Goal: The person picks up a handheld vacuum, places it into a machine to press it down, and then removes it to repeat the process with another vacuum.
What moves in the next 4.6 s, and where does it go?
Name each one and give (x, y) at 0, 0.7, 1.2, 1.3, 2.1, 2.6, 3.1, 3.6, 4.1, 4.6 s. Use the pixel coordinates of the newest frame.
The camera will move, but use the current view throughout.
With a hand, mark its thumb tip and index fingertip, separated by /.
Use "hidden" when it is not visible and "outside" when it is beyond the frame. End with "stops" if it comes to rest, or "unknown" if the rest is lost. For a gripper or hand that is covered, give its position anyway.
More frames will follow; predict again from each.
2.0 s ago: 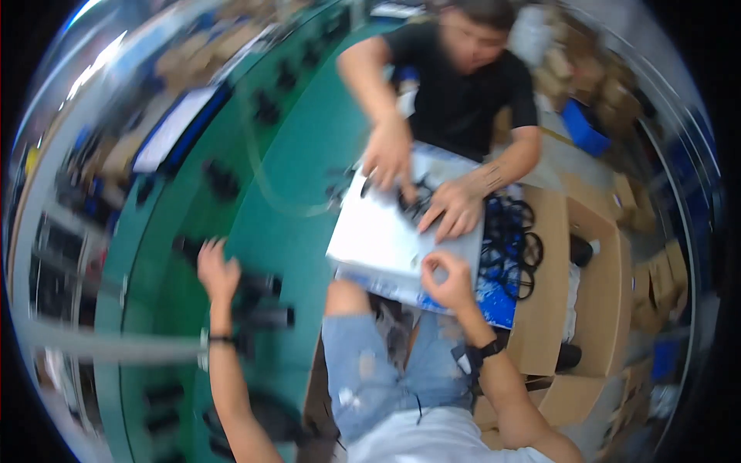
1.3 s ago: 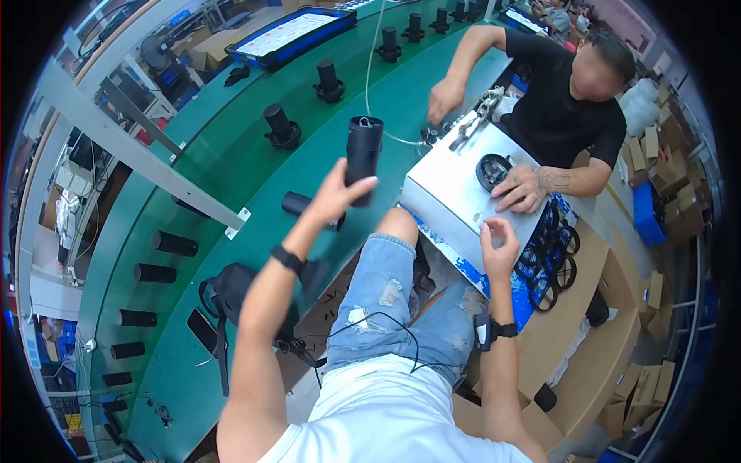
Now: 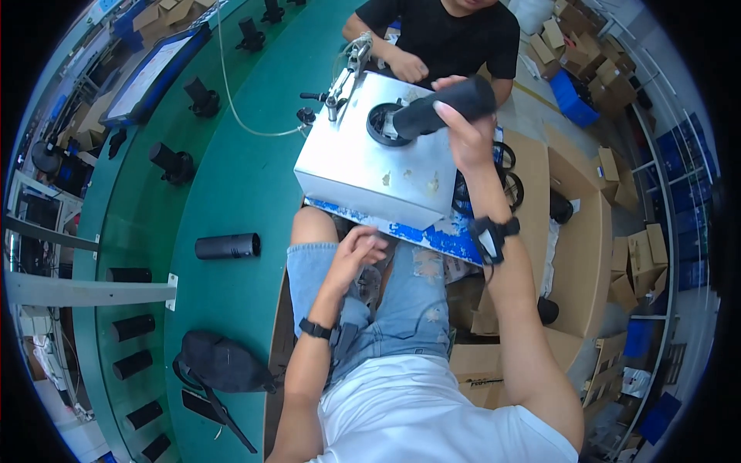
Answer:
black cylindrical vacuum body: (443, 108) (418, 114) (424, 118) (429, 116) (434, 121) (424, 114) (428, 117) (429, 117) (429, 119) (478, 36)
left hand: (375, 238)/(380, 228) (387, 252)/(388, 244) (390, 255)/(391, 248) (392, 257)/(393, 250) (389, 257)/(391, 249) (389, 257)/(390, 249) (390, 254)/(389, 245) (366, 228)/(370, 217) (318, 90)/(310, 98) (277, 79)/(267, 64)
right hand: (445, 118)/(453, 89) (396, 105)/(400, 86) (401, 98)/(405, 86) (404, 97)/(404, 86) (394, 99)/(408, 92) (395, 110)/(394, 94) (390, 102)/(393, 80) (402, 112)/(394, 94) (405, 114)/(398, 90) (526, 32)/outside

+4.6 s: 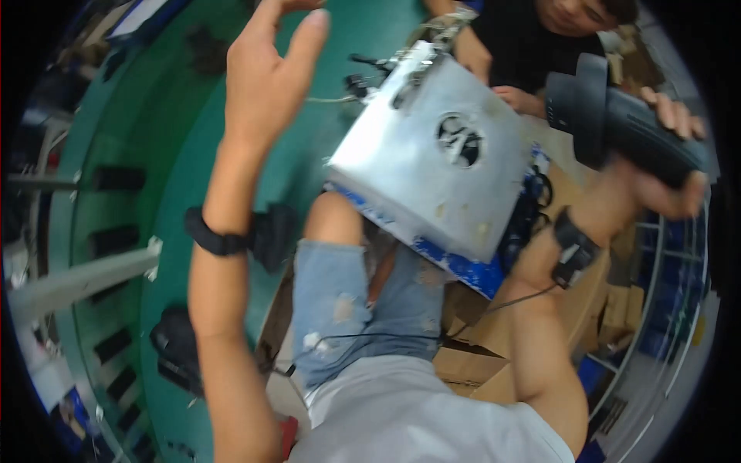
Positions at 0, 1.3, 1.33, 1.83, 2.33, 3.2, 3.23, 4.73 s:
black cylindrical vacuum body: (625, 127) (159, 112) stops
black cylindrical vacuum body: (118, 178) (118, 178) (128, 175) (464, 397) (508, 289) (524, 155) (517, 143) (479, 124)
left hand: (336, 40)/(322, 10) (127, 151)/(113, 144) (131, 152)/(118, 145) (355, 299)/(344, 273) (432, 311)/(428, 263) (400, 253)/(414, 275) (399, 255)/(409, 270) (411, 270)/(414, 268)
right hand: (672, 169)/(657, 101) (472, 200)/(471, 193) (471, 202)/(470, 195) (365, 256)/(336, 251) (548, 279)/(527, 225) (550, 165)/(561, 135) (544, 142)/(557, 118) (460, 103)/(487, 98)

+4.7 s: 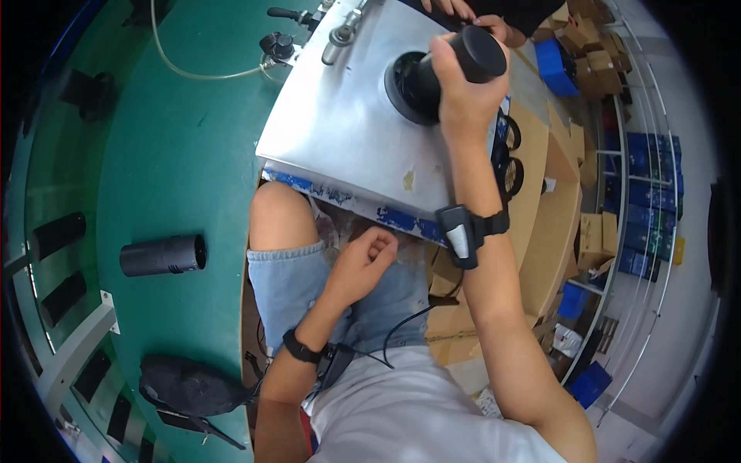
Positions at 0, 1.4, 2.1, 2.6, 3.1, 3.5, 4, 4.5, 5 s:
black cylindrical vacuum body: (456, 69) (463, 73) (465, 76) (466, 78) (613, 103) (299, 288) (83, 82) (83, 84) (88, 72)
black cylindrical vacuum body: (58, 235) (58, 235) (58, 235) (58, 235) (58, 235) (58, 235) (58, 235) (58, 235) (78, 138)
black air valve lever: (282, 13) hidden hidden (303, 18) (292, 11) stops
left hand: (391, 249)/(393, 245) (270, 58)/(291, 56) (246, 11)/(267, 4) (299, 7)/(311, 10) outside (313, 304)/(259, 242) (103, 78)/(71, 90) (92, 75)/(64, 90) (73, 124)/(58, 123)
right hand: (432, 45)/(465, 37) (464, 71)/(473, 26) (461, 61)/(480, 28) (476, 75)/(474, 32) (690, 155)/(677, 87) (342, 405)/(308, 304) (424, 183)/(428, 178) (411, 192)/(416, 192) (419, 182)/(423, 178)

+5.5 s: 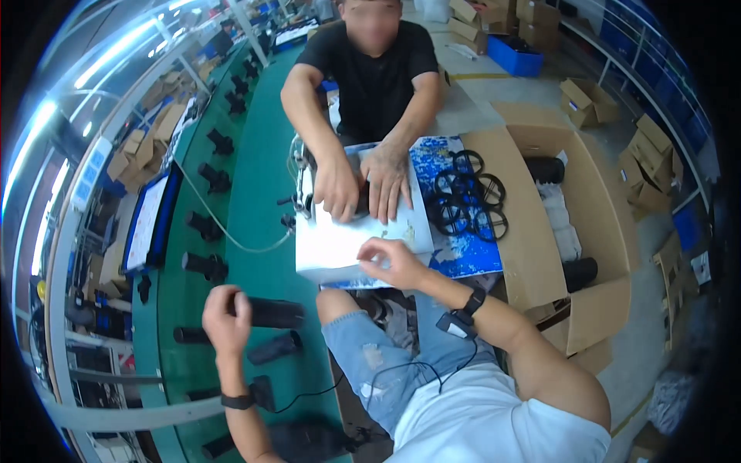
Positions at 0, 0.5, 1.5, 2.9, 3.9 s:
black cylindrical vacuum body: (266, 313) (390, 264) (339, 180) (348, 186) (357, 178)
left hand: (242, 300)/(240, 295) (386, 301)/(366, 278) (386, 276)/(405, 276) (397, 281)/(402, 275) (284, 198)/(281, 202)
right hand: (362, 272)/(360, 264) (386, 251)/(373, 240) (339, 166)/(340, 151) (340, 181)/(343, 168) (346, 185)/(341, 168)

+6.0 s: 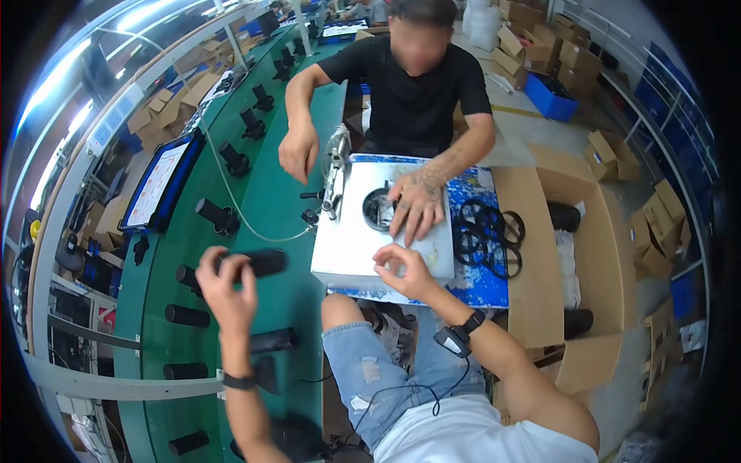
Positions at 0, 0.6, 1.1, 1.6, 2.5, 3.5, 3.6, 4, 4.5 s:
black cylindrical vacuum body: (251, 265) (420, 281) (430, 277) (423, 286) (425, 288) (423, 224) (413, 185) (378, 187) (384, 192)
left hand: (240, 270)/(238, 261) (411, 332)/(389, 300) (375, 298)/(411, 294) (390, 305)/(418, 313) (400, 323)/(420, 300) (415, 298)/(429, 286) (432, 306)/(443, 300) (436, 310)/(445, 302) (437, 314)/(444, 304)
right hand: (375, 278)/(372, 261) (441, 258)/(404, 245) (477, 256)/(436, 224) (459, 265)/(428, 241) (458, 266)/(437, 246) (444, 208)/(436, 176) (419, 172)/(419, 147) (368, 179)/(371, 159) (371, 188)/(378, 171)

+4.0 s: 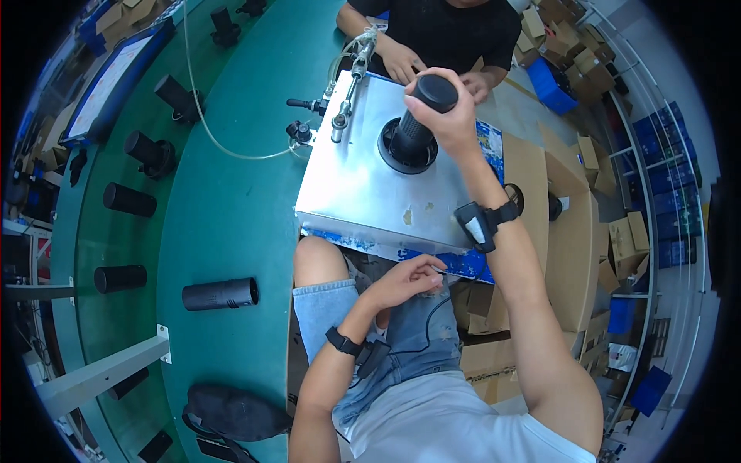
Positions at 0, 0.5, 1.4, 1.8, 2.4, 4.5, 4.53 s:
black cylindrical vacuum body: (421, 118) (424, 125) (423, 127) (420, 129) (410, 138) (117, 268) (117, 268)
black cylindrical vacuum body: (130, 199) (130, 199) (130, 199) (130, 199) (130, 199) (435, 294) (445, 283)
left hand: (438, 279)/(445, 270) (437, 283)/(444, 272) (327, 177)/(338, 169) (302, 93)/(289, 101) (352, 212)/(309, 129) (403, 309)/(379, 250) (408, 309)/(379, 249)
right hand: (409, 103)/(421, 81) (408, 115)/(421, 98) (414, 126)/(418, 104) (408, 123)/(416, 104) (418, 178)/(400, 65) (453, 275)/(403, 268) (463, 264)/(419, 250)

